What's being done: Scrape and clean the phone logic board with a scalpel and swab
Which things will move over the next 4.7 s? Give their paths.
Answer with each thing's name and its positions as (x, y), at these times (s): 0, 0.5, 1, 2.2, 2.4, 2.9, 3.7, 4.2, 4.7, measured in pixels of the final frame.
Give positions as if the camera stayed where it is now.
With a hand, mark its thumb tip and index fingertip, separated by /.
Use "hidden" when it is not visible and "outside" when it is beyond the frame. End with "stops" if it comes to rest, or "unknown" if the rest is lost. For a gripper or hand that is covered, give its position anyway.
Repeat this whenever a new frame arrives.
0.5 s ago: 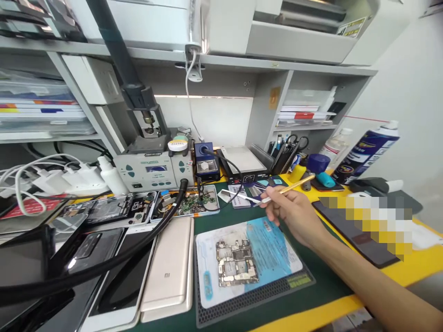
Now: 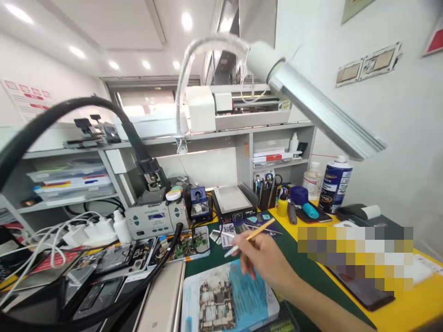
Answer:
gold-handled scalpel: (252, 236) (232, 242) (234, 238) (237, 243) (237, 243) (234, 241) (238, 231) (241, 232) (243, 229)
right hand: (231, 232)/(234, 252) (202, 266)/(215, 279) (212, 241)/(219, 266) (215, 251)/(215, 263) (214, 249)/(215, 260) (216, 244)/(219, 256) (220, 240)/(223, 248) (221, 244)/(223, 247) (223, 242)/(224, 245)

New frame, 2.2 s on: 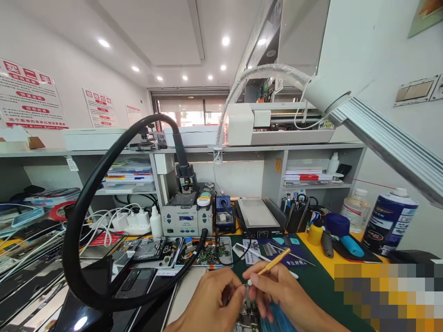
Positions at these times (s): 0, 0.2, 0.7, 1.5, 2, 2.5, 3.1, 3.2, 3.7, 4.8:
gold-handled scalpel: (270, 266) (270, 266) (266, 263) (272, 253) (274, 255) (275, 252) (277, 250) (277, 248) (250, 255) (228, 277)
left hand: (244, 289)/(243, 304) (242, 285)/(241, 300) (241, 283)/(241, 298) (229, 264)/(228, 273) (235, 274)/(232, 281) (235, 284)/(234, 288) outside/(235, 308) outside/(234, 305) (243, 312)/(242, 283) (236, 281)/(237, 270)
right hand: (248, 269)/(243, 280) (248, 267)/(244, 278) (250, 261)/(247, 274) (253, 258)/(253, 266) (252, 263)/(252, 265) (254, 261)/(254, 263) (255, 258)/(254, 262) (255, 257)/(254, 262) (256, 258)/(249, 258) (265, 266)/(265, 256)

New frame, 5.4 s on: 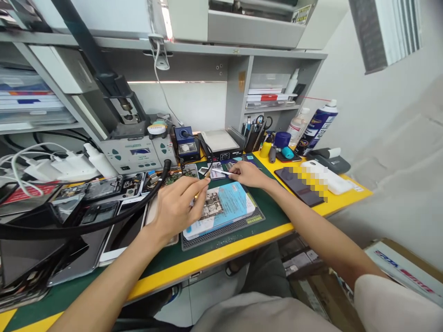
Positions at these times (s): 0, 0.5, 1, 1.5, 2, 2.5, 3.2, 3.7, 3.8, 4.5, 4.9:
gold-handled scalpel: (201, 185) (202, 187) (201, 184) (179, 173) (172, 173) (173, 173) (176, 176) stops
small white wipe: hidden hidden hidden hidden (259, 198) (246, 230) (205, 243) (258, 228) (254, 230) (245, 241) (262, 230)
small white brush with dark handle: (223, 172) (224, 172) (223, 173) (229, 171) (236, 169) stops
left hand: (203, 189)/(210, 185) (205, 191)/(211, 187) (202, 186)/(208, 182) (186, 172)/(186, 166) (181, 172)/(184, 166) (181, 173)/(188, 166) (184, 176)/(190, 169) stops
right hand: (227, 178)/(228, 174) (227, 178)/(228, 173) (228, 176)/(228, 170) (210, 173)/(210, 168) (257, 196)/(259, 201) (258, 243)/(242, 238) (214, 256)/(203, 251) (262, 248)/(252, 231) (258, 253)/(247, 235) (257, 264)/(242, 247) (269, 238)/(263, 227)

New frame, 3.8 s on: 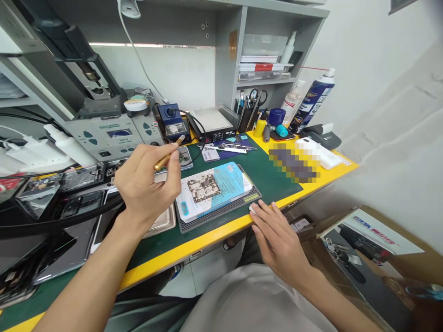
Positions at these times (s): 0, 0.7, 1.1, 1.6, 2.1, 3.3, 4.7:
small white wipe: (252, 207) (244, 218) (260, 207) (230, 215) (156, 253) (152, 254) (199, 163)
left hand: (174, 156)/(182, 147) (172, 157)/(180, 147) (175, 158)/(183, 149) (176, 158)/(182, 150) (175, 158)/(183, 149) (171, 153)/(177, 149) (170, 152)/(168, 147)
right hand: (257, 228)/(246, 213) (257, 238)/(242, 224) (266, 214)/(260, 204) (235, 220)/(232, 226) (170, 259)/(167, 253) (167, 261)/(160, 258) (206, 162)/(207, 157)

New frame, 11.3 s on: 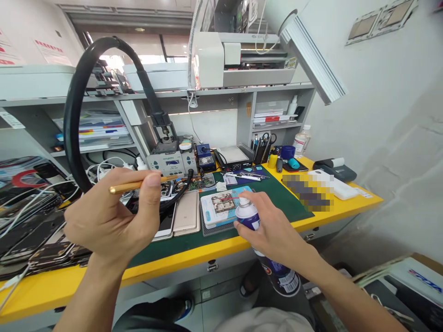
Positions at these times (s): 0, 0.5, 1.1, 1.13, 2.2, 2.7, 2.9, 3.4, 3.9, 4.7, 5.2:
gold-handled scalpel: hidden (149, 187) (165, 184) (164, 184) (180, 172) (179, 172) (182, 173) (191, 177) (191, 177) (198, 183) (204, 188)
blue aerosol spray can: (269, 249) (279, 262) (303, 269) (303, 267) (380, 157) (323, 137) (319, 137) (306, 138) stops
small white brush with dark handle: (246, 177) (246, 177) (246, 177) (246, 177) (246, 177) (246, 177) (246, 177) (246, 177) (244, 177) (256, 168) (242, 183)
right hand: (241, 221)/(238, 199) (250, 233)/(243, 212) (272, 231)/(270, 208) (271, 231)/(270, 208) (369, 128)/(414, 103) (327, 114)/(332, 110) unknown

